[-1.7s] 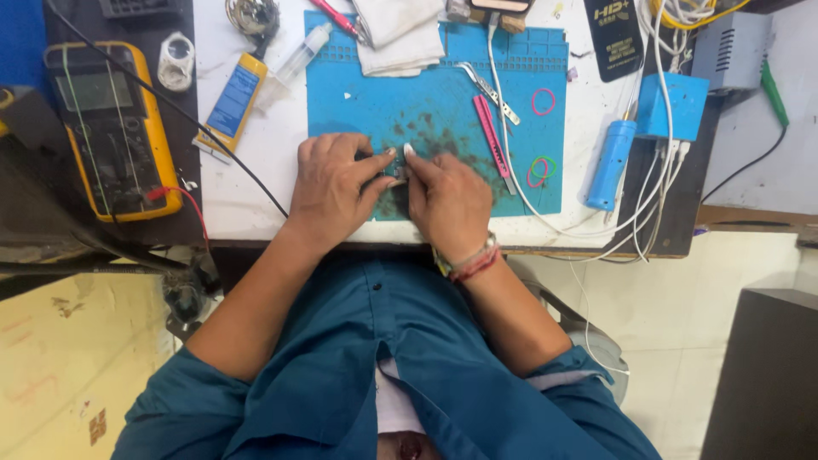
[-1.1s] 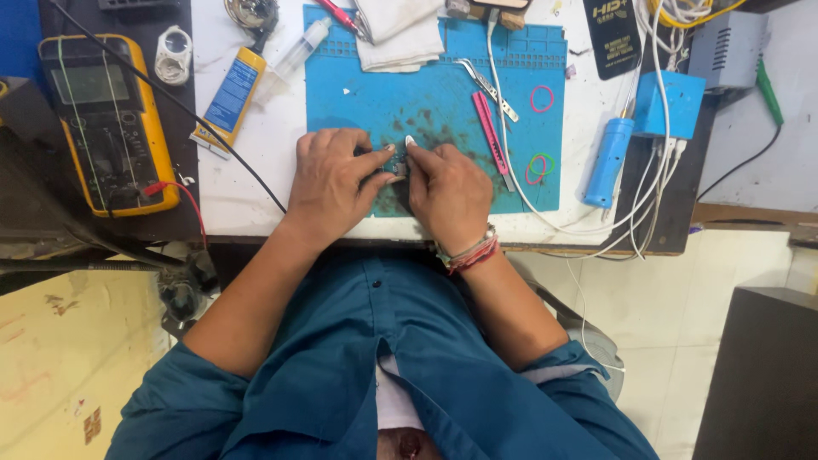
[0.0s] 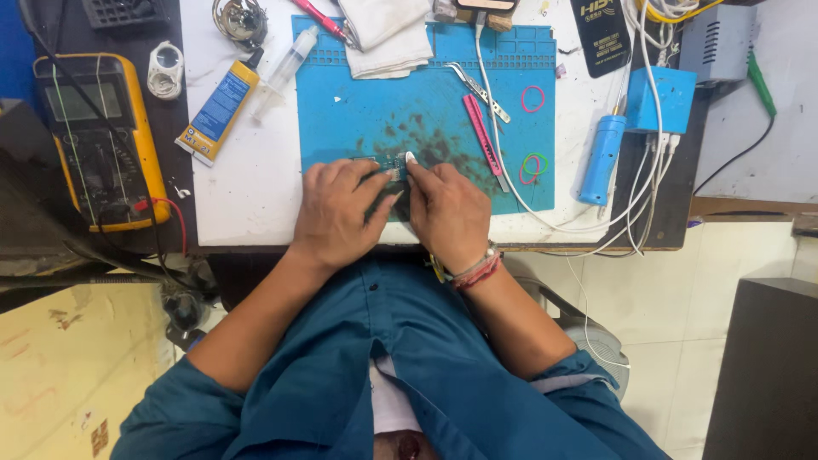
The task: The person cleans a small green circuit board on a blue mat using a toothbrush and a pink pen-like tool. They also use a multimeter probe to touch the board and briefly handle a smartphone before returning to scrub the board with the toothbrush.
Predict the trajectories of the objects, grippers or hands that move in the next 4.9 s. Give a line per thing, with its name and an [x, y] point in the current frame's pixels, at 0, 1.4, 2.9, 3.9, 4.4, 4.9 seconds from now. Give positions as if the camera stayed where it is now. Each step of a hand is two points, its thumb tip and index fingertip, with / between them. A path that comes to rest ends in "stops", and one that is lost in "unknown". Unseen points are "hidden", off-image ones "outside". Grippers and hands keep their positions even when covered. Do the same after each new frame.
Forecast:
yellow and white toothbrush: [413, 162] [405, 166] [451, 177] [446, 169] [437, 168] [444, 173]
right hand: [411, 174]/[406, 157] [407, 182]/[399, 156] [448, 183]/[453, 161] [450, 171]/[464, 167] [442, 174]/[464, 170] [439, 173]/[459, 171]

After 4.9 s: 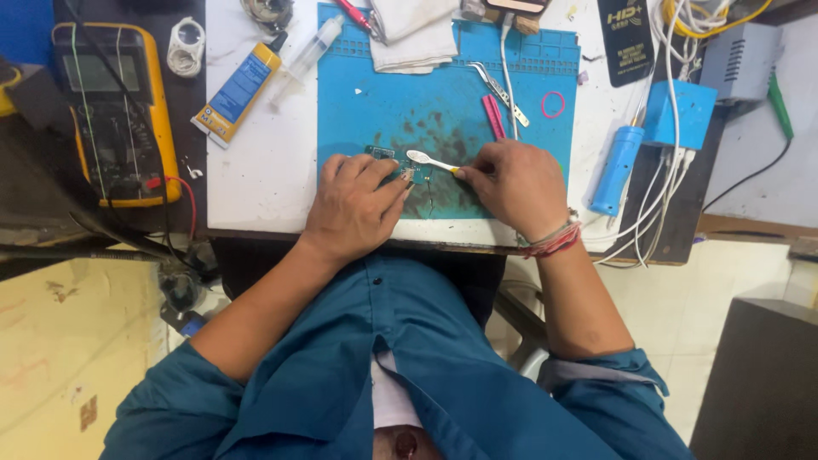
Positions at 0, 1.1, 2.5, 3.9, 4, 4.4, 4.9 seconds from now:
yellow and white toothbrush: [458, 171] [443, 173] [544, 123] stops
pink pen-like tool: [495, 120] [495, 120] [517, 163] [452, 198] stops
left hand: [405, 194]/[406, 175] [404, 197]/[406, 179] [426, 192]/[414, 161] [393, 207]/[395, 190] stops
right hand: [453, 170]/[473, 170] [447, 179]/[464, 180] [487, 161]/[500, 156] [420, 182]/[423, 176] stops

